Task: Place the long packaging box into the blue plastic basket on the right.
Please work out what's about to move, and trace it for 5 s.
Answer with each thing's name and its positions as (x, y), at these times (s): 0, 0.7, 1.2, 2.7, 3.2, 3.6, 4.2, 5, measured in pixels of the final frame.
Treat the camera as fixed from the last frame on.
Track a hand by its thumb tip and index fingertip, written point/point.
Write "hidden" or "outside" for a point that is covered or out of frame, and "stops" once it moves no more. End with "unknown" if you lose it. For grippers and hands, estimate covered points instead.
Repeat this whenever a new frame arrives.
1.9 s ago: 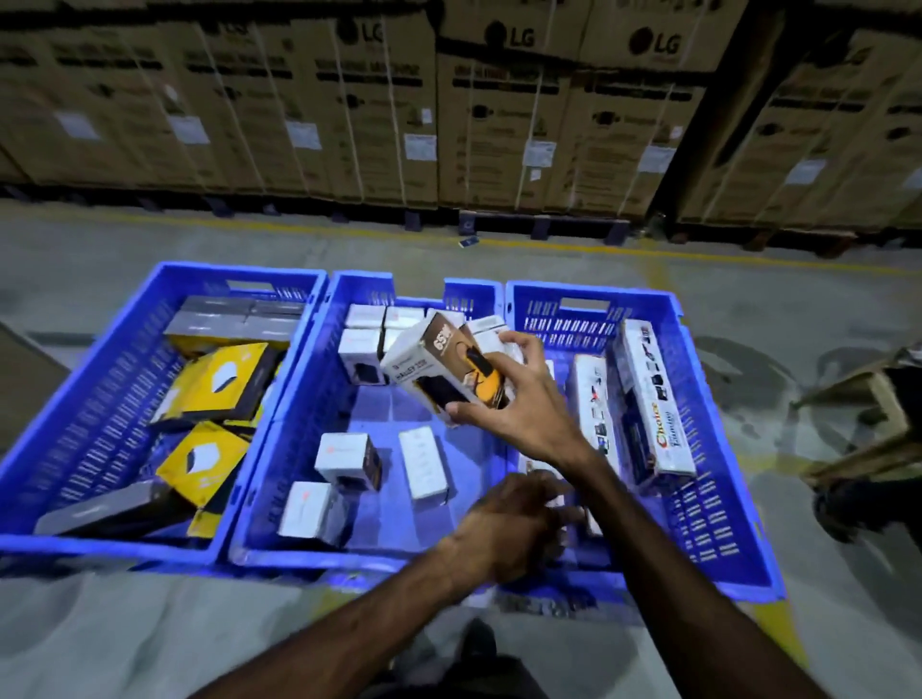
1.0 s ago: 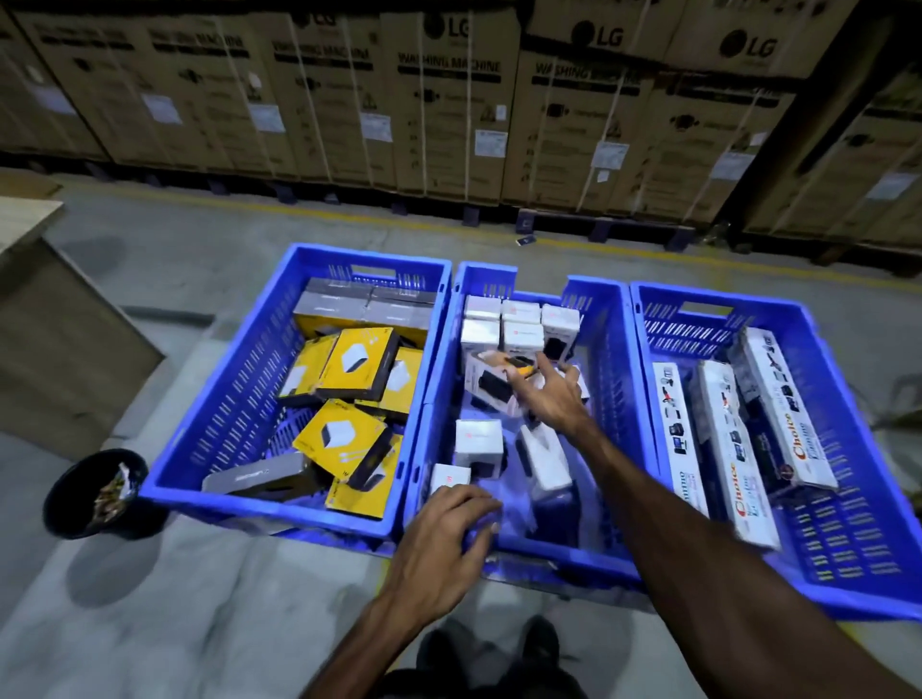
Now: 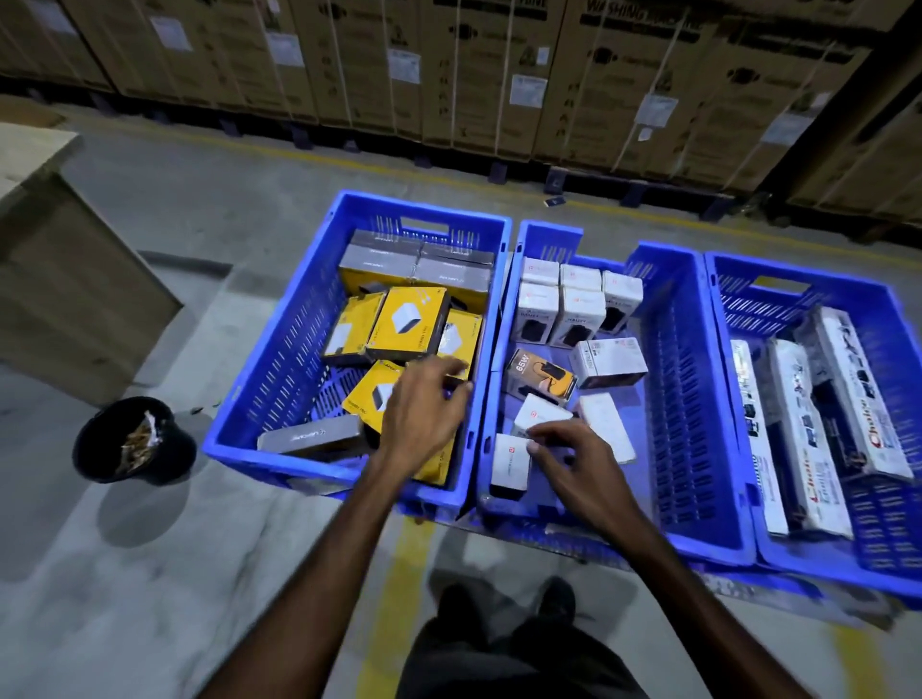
yellow and gray Lapcare box: (408, 321) (371, 300) (329, 341) (235, 229) stops
yellow and gray Lapcare box: (353, 327) (353, 327) (353, 327) (363, 297) (379, 291) (380, 293) (362, 280) (364, 283)
left hand: (468, 381)/(462, 362) (372, 310)/(350, 305) (343, 382)/(316, 370) (379, 341)/(353, 291) (383, 317)/(375, 303) (371, 299)/(387, 286) (383, 323)/(397, 288) (441, 330)/(416, 332)
right hand: (531, 445)/(529, 436) (470, 422)/(469, 408) (474, 401)/(475, 399) (455, 330)/(465, 327) (452, 321)/(466, 329) (451, 326)/(466, 331) (451, 328)/(466, 334) (456, 316)/(469, 329)

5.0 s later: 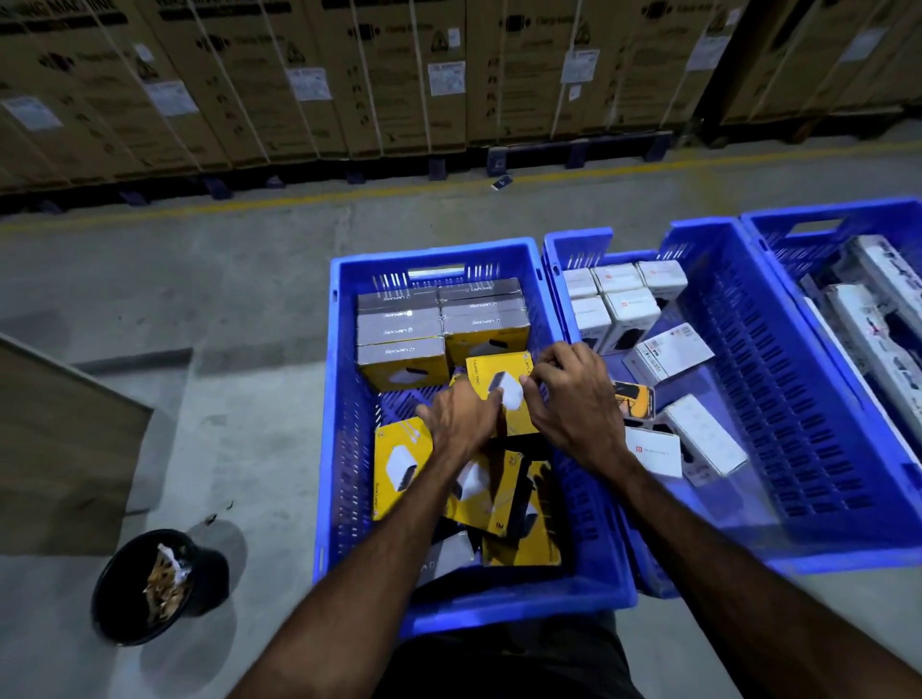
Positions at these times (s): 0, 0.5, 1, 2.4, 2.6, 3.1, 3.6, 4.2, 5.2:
yellow and gray Lapcare box: (507, 389) (507, 389) (507, 389) (507, 389) (507, 389) (507, 389) (507, 389) (475, 390) (466, 385)
yellow and gray Lapcare box: (465, 421) (470, 431) (466, 440) (493, 348) (492, 345) (490, 342) (481, 345) stops
left hand: (500, 385)/(467, 391) (515, 390)/(457, 374) (519, 409)/(475, 426) (483, 361)/(481, 339) (485, 362)/(482, 339) (494, 363)/(493, 351) (482, 474)/(450, 413) (456, 413)/(454, 387) (465, 410)/(442, 393)
right hand: (529, 373)/(544, 382) (528, 374)/(546, 383) (528, 371)/(546, 382) (545, 353)/(554, 382) stops

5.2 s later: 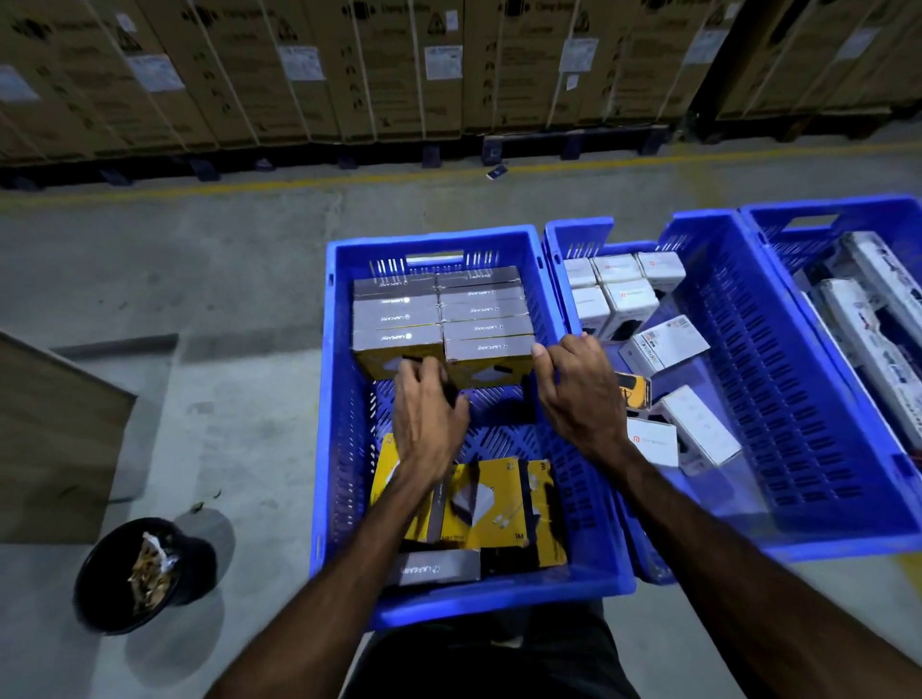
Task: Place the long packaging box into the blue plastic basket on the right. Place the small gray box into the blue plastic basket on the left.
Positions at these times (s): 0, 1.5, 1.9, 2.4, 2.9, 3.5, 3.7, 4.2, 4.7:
yellow and gray Lapcare box: (411, 497) (490, 426) (487, 423) (474, 392) (401, 368) (404, 358) (403, 364) (396, 368) (396, 368)
left hand: (464, 398)/(440, 381) (467, 421)/(475, 402) (445, 402)/(464, 363) (465, 409)/(452, 365) (383, 377)/(384, 349) (418, 379)/(395, 344) (416, 381)/(393, 350) (472, 502)/(474, 435) (455, 499)/(467, 457)
right hand: (546, 343)/(556, 373) (514, 371)/(514, 331) (515, 368)/(521, 378) (513, 373)/(525, 361) (505, 375)/(513, 347) (505, 375)/(516, 356) (506, 374)/(517, 354) (510, 372)/(519, 353) (513, 370)/(520, 357)

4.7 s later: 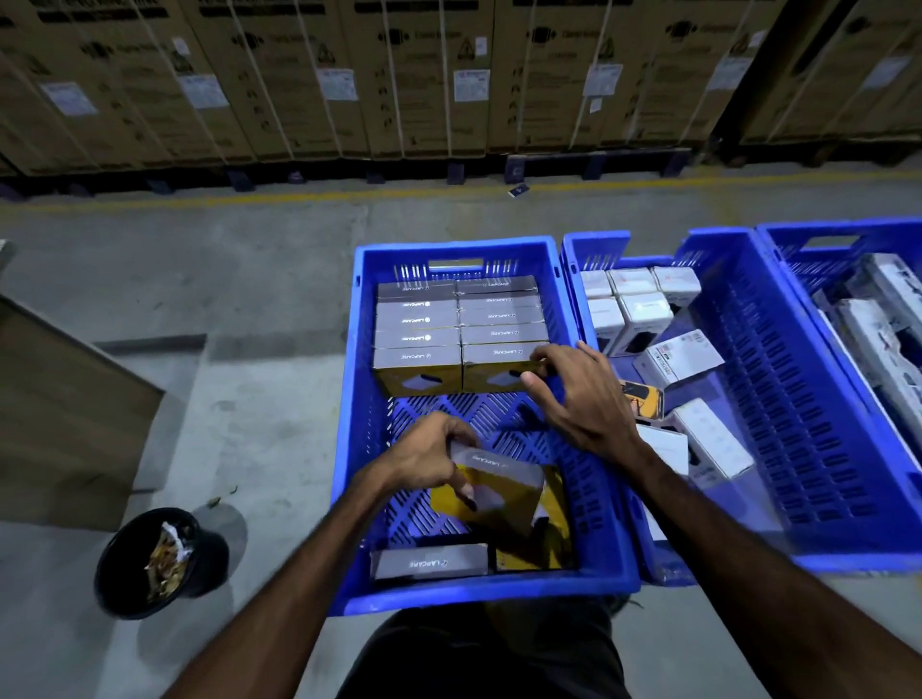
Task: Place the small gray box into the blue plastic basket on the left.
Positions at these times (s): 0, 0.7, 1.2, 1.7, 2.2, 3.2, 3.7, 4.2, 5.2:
yellow and gray Lapcare box: (490, 487) (511, 378) stops
yellow and gray Lapcare box: (539, 533) (539, 533) (539, 533) (539, 533) (534, 518) (421, 438) (413, 378) (423, 377) (428, 386)
yellow and gray Lapcare box: (429, 562) (429, 562) (429, 562) (429, 562) (429, 562) (429, 562) (429, 562) (429, 562) (433, 542)
left hand: (467, 494)/(479, 454) (511, 396)/(498, 365) (503, 402)/(484, 362) (517, 473)/(486, 441) (519, 511)/(488, 490) (480, 457)/(456, 360) (412, 395)/(411, 365) (436, 394)/(414, 362) (434, 549)/(442, 519)
right hand: (528, 369)/(534, 359) (558, 349)/(561, 336) (557, 349)/(559, 338) (564, 344)/(563, 343) (559, 349)/(561, 354) (499, 444)/(486, 407) (525, 386)/(517, 350) (577, 399)/(580, 366) (575, 397)/(578, 367)

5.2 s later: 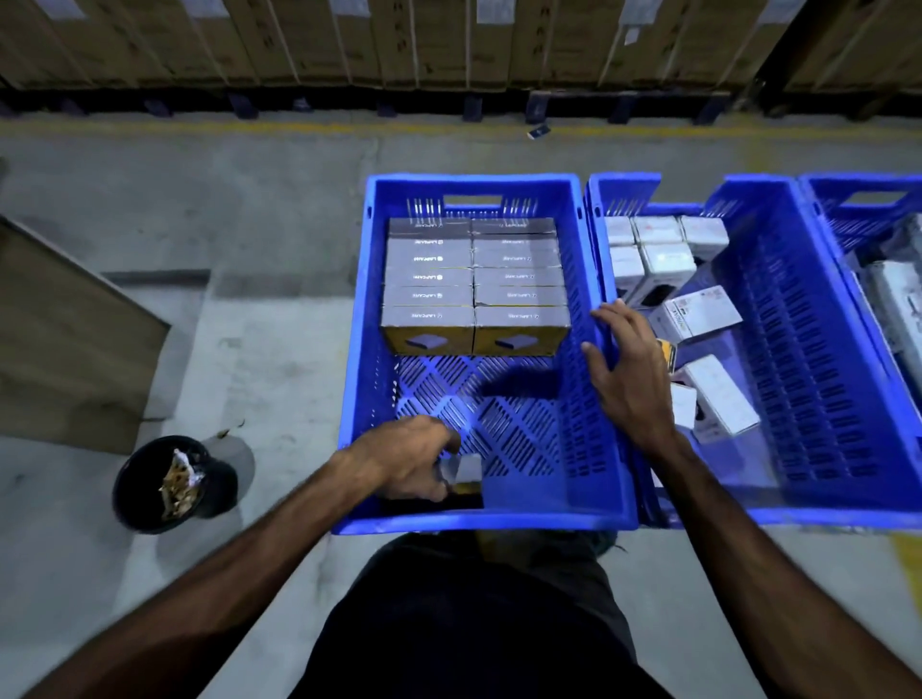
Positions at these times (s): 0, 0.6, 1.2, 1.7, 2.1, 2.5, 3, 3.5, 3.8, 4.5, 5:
yellow and gray Lapcare box: (439, 474) (436, 336) (437, 344) (419, 349) stops
left hand: (439, 483)/(447, 456) (445, 335)/(426, 318) (444, 357)/(416, 332) (501, 366)/(482, 363) (638, 356)/(621, 360) (664, 306)/(650, 299) (624, 295)/(602, 270) (623, 301)/(604, 265) (621, 303)/(604, 264) (619, 304)/(603, 265) (611, 312)/(604, 268)
right hand: (588, 345)/(595, 314) (590, 345)/(598, 315) (589, 347)/(598, 314) (597, 339)/(599, 317) (703, 368)/(696, 360) (737, 333)/(737, 309) (664, 294)/(681, 284) (637, 289)/(690, 267) (633, 289)/(685, 270) (665, 293)/(735, 230) (660, 292)/(724, 222)

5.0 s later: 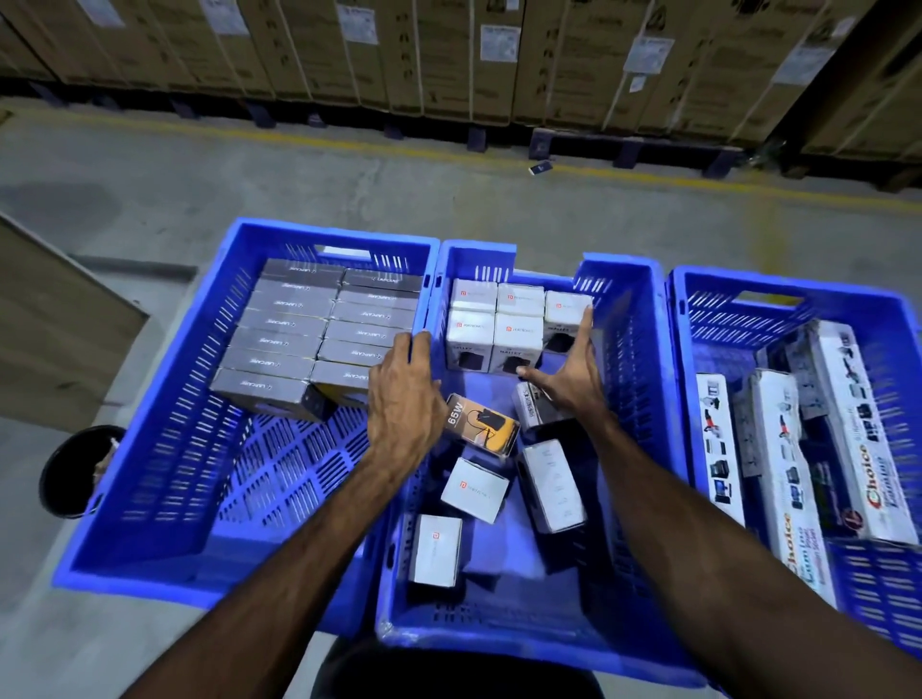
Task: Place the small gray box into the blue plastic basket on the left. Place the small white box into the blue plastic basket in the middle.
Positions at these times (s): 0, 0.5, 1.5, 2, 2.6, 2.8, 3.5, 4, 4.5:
white 65W charger box: (539, 405) (552, 397) (552, 369) (526, 386) (571, 363) (572, 354) (566, 348) stops
left hand: (433, 388)/(427, 343) (436, 370)/(427, 335) (519, 407)/(507, 324) (530, 404)/(515, 343) (520, 402)/(516, 339) (471, 388)/(478, 357) (453, 400)/(461, 371) (439, 380)/(433, 327) (426, 371)/(433, 329)
right hand: (514, 369)/(590, 305) (546, 399)/(584, 359) (571, 393)/(552, 376) (566, 364)/(556, 349) (580, 390)/(586, 337) (594, 362)/(598, 336) (553, 363)/(588, 344) (554, 340)/(596, 320) (505, 426)/(518, 385)

